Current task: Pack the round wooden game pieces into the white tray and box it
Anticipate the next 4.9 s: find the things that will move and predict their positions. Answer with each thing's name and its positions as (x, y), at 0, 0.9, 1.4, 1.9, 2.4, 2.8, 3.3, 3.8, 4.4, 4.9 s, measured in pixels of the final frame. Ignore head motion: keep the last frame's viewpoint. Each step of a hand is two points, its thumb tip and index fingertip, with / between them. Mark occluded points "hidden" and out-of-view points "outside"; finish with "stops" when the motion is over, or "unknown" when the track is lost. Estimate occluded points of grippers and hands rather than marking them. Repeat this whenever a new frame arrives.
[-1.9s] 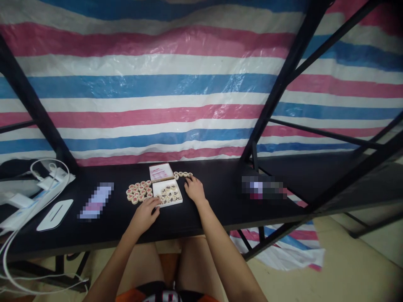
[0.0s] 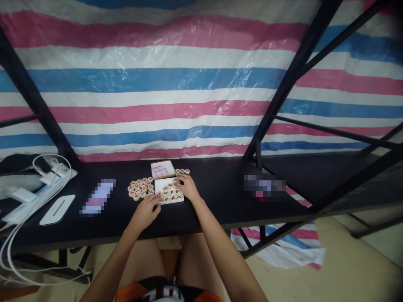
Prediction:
right hand: (175, 182)/(174, 180) (176, 184)/(173, 183) (171, 190)/(167, 190) (168, 193)/(165, 191) (168, 197)/(163, 193) (173, 185)/(169, 179) (189, 182)/(189, 175) (184, 182)/(183, 176) (182, 182)/(179, 174) (183, 184)/(177, 176)

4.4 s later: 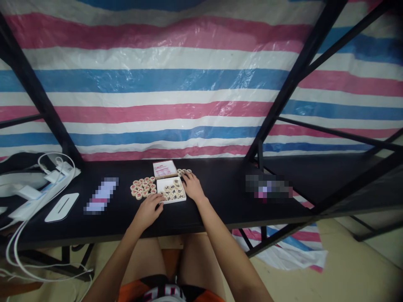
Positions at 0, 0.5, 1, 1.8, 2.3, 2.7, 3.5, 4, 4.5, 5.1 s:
round wooden piece with black character: (180, 174) (180, 174) (180, 174) (180, 174) (180, 174) (180, 174) (171, 178) (165, 181) hidden hidden
right hand: (184, 182)/(181, 173) (185, 183)/(179, 175) (185, 183)/(179, 174) (182, 182)/(179, 174) (181, 181)/(179, 174) (181, 181)/(179, 173) (174, 184)/(169, 176) (169, 189)/(163, 183) unknown

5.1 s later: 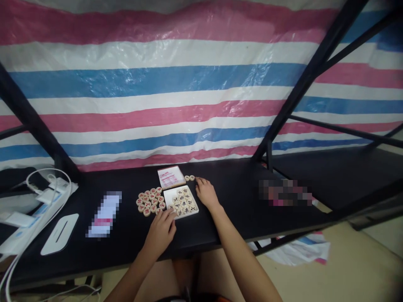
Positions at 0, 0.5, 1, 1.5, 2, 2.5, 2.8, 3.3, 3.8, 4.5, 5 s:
round wooden piece with black character: (196, 179) (194, 182) (171, 199) hidden hidden hidden hidden hidden hidden hidden hidden
round wooden piece with black character: (192, 178) (192, 178) (192, 178) (192, 178) (193, 180) (193, 182) (177, 191) (174, 193) (178, 194) (175, 196) hidden
round wooden piece with black character: (187, 178) (187, 178) (187, 178) (187, 178) (187, 178) (187, 178) (187, 178) (187, 178) (187, 178) (189, 184) (175, 192)
right hand: (197, 186)/(195, 179) (194, 187)/(192, 185) (170, 202)/(169, 202) (198, 185)/(192, 173) (196, 185)/(194, 179) (196, 185)/(194, 183) (179, 195)/(177, 192) (177, 196)/(175, 195) (183, 191)/(178, 190) (191, 187)/(191, 185) (179, 195)/(177, 192)

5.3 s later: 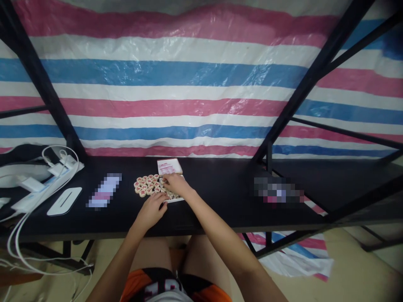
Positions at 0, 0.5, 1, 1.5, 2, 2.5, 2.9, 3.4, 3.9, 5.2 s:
folded paper game board with red lines: (169, 167) (169, 167) (169, 167) (166, 167) (166, 166) (166, 166) (177, 171) (181, 182) (179, 188) (175, 188)
right hand: (165, 183)/(164, 180) (166, 182)/(166, 184) (184, 170)/(180, 168) (164, 173)/(170, 166) (165, 166)/(174, 162) (171, 165)/(170, 163) (181, 169)/(183, 170) (184, 177)/(183, 179) (184, 179)/(184, 182) (184, 185)/(178, 176)

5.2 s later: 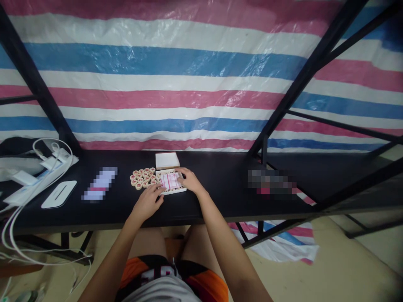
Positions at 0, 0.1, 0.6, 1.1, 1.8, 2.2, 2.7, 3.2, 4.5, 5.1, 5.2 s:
round wooden piece with red character: (139, 187) (139, 187) (139, 187) (138, 186) (154, 189) (161, 187) stops
round wooden piece with red character: (133, 183) (133, 183) (133, 183) (133, 183) (133, 183) (133, 183) (134, 187) (167, 186) stops
round wooden piece with red character: hidden hidden hidden hidden hidden hidden (144, 182) (144, 182) (147, 191) (175, 189) (173, 188)
left hand: (162, 195)/(166, 190) (162, 195)/(166, 190) (159, 193)/(164, 189) (137, 191)/(138, 186) (153, 191)/(155, 190) (162, 189)/(164, 189) (135, 189)/(135, 187) (171, 188)/(172, 191) (151, 192)/(151, 192) (176, 191)/(179, 191) (172, 189)/(176, 188)

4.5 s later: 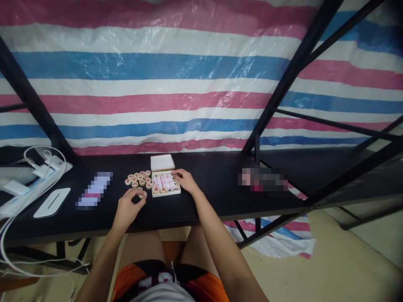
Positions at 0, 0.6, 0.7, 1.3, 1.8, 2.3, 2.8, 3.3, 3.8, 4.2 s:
round wooden piece with red character: (142, 195) (170, 191) stops
round wooden piece with red character: (141, 190) (141, 190) (141, 190) (140, 192) (145, 192) (175, 187) stops
round wooden piece with red character: (135, 184) (135, 184) (135, 184) (135, 184) (135, 184) (135, 184) (137, 184) (148, 185) (155, 181) (156, 185)
left hand: (146, 195)/(146, 195) (171, 193)/(174, 193) (167, 192)/(171, 190) (141, 195)/(143, 191) (145, 194)/(148, 191) (175, 189)/(179, 192) (140, 186)/(140, 179) (148, 187)/(150, 187) (153, 180)/(154, 181) (131, 185)/(133, 182)
right hand: (176, 176)/(172, 175) (174, 175)/(172, 175) (175, 175)/(171, 174) (175, 183)/(170, 172) (173, 185)/(169, 176) (183, 170)/(180, 169) (176, 179)/(172, 174) stops

